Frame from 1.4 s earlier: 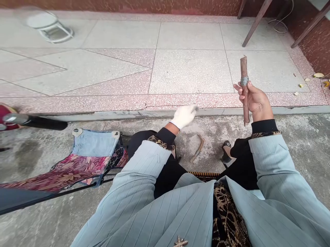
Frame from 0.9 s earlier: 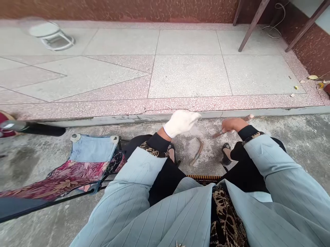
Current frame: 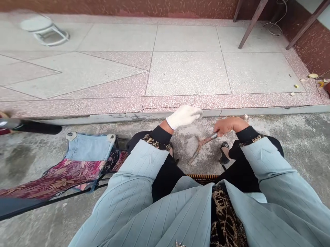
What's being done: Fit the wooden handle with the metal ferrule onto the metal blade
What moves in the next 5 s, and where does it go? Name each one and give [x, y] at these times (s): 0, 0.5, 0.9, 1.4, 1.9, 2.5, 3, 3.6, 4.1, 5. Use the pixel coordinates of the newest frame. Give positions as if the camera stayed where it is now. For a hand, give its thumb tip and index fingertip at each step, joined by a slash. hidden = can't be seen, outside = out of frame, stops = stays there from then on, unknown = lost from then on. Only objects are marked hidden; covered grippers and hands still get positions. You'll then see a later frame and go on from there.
wooden handle with metal ferrule: [222, 131] [226, 102] [222, 126] [229, 106] [233, 90] [225, 109] [231, 107] [235, 89] [223, 131] hidden
curved rusty metal blade: [196, 152] [196, 152] [196, 152] [196, 152] [196, 152] [196, 152] [196, 152] [196, 152] [196, 152] [197, 137]
left hand: [197, 116]/[200, 116] [205, 121]/[206, 123] [200, 114]/[202, 115] [208, 119]/[208, 123] [205, 114]/[207, 118] [200, 113]/[202, 116] [209, 120]/[208, 124] [211, 124]/[210, 127] [199, 113]/[198, 112] [196, 114]/[198, 114]
right hand: [220, 134]/[221, 134] [220, 103]/[220, 103] [220, 128]/[218, 129] [223, 107]/[224, 108] [229, 95]/[225, 97] [223, 114]/[218, 114] [223, 107]/[224, 106] [231, 87]/[228, 92] [219, 130]/[220, 126] unknown

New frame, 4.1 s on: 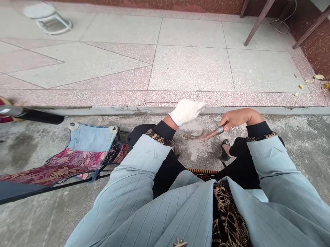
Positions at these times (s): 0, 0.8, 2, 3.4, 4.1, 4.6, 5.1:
wooden handle with metal ferrule: [225, 128] hidden [224, 109] [238, 97] [235, 88] [237, 116] [232, 123]
curved rusty metal blade: [195, 137] [199, 132] [218, 127] stops
left hand: [202, 108]/[200, 108] [199, 110]/[201, 109] [206, 112]/[206, 113] [209, 122]/[210, 121] [209, 115]/[209, 116] [205, 110]/[205, 116] [207, 118]/[206, 120]

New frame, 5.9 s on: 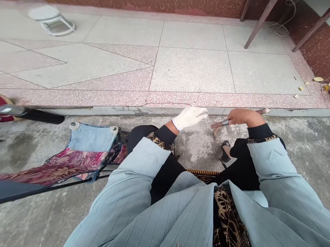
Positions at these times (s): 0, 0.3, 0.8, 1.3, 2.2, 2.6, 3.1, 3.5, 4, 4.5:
wooden handle with metal ferrule: [237, 119] [232, 93] [240, 108] [229, 107] [232, 93] [244, 118] [238, 92] [236, 93] [233, 95] [228, 128]
left hand: [206, 115]/[206, 116] [206, 113]/[205, 117] [207, 118]/[206, 121] [207, 114]/[206, 118] [211, 124]/[208, 128] [205, 114]/[205, 118] [212, 125]/[210, 129] [202, 110]/[201, 114] [213, 127]/[210, 129] [204, 114]/[205, 115]
right hand: [229, 124]/[230, 125] [232, 101]/[226, 104] [232, 108]/[233, 109] [227, 111]/[224, 115] [228, 95]/[228, 98] [234, 124]/[236, 124] [233, 90]/[232, 94] unknown

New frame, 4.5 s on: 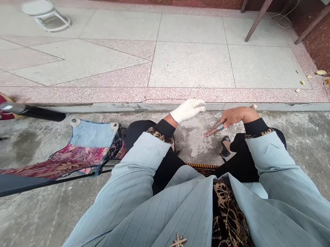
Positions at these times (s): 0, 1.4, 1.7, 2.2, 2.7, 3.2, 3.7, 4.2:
wooden handle with metal ferrule: [228, 123] [232, 97] [230, 119] [230, 92] [226, 101] [230, 120] [229, 98] [227, 128]
curved rusty metal blade: [217, 123] [217, 123] [217, 123] [212, 123] [200, 129] [201, 139] stops
left hand: [203, 108]/[204, 110] [209, 116]/[209, 119] [204, 111]/[204, 112] [208, 116]/[207, 120] [204, 109]/[203, 114] [203, 119]/[202, 119] [209, 127]/[207, 131] [199, 117]/[199, 117]
right hand: [220, 122]/[221, 119] [225, 97]/[226, 98] [223, 124]/[223, 124] [224, 92]/[225, 95] [224, 106]/[218, 108] [221, 126]/[223, 125] [226, 95]/[226, 100] [223, 133]/[225, 135]

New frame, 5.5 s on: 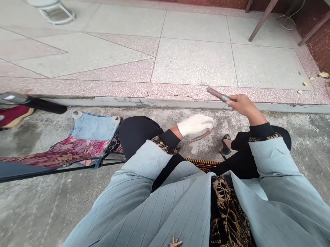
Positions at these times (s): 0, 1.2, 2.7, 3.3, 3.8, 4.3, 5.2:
wooden handle with metal ferrule: [231, 102] [227, 104] [230, 104] [229, 113] [226, 101] [226, 131] [225, 130]
right hand: [225, 103]/[225, 104] [224, 107]/[221, 110] [227, 110]/[224, 112] [222, 115]/[224, 115] [222, 105]/[221, 109] [223, 136]/[225, 137] [221, 131]/[219, 128]

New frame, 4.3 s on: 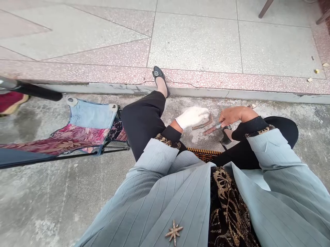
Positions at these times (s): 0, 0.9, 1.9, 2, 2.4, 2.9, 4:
wooden handle with metal ferrule: [227, 121] [226, 120] [221, 117] [225, 97] [233, 108] [228, 86] [234, 98]
left hand: [207, 115]/[207, 116] [203, 107]/[204, 108] [204, 109]/[206, 111] [207, 111]/[208, 114] [206, 112]/[207, 114] [211, 114]/[210, 117] [208, 110]/[208, 111]
right hand: [223, 126]/[225, 128] [221, 121]/[220, 118] [219, 122]/[221, 123] [220, 101]/[221, 105] [223, 112]/[227, 113] [227, 84]/[228, 92] [226, 99]/[229, 102]

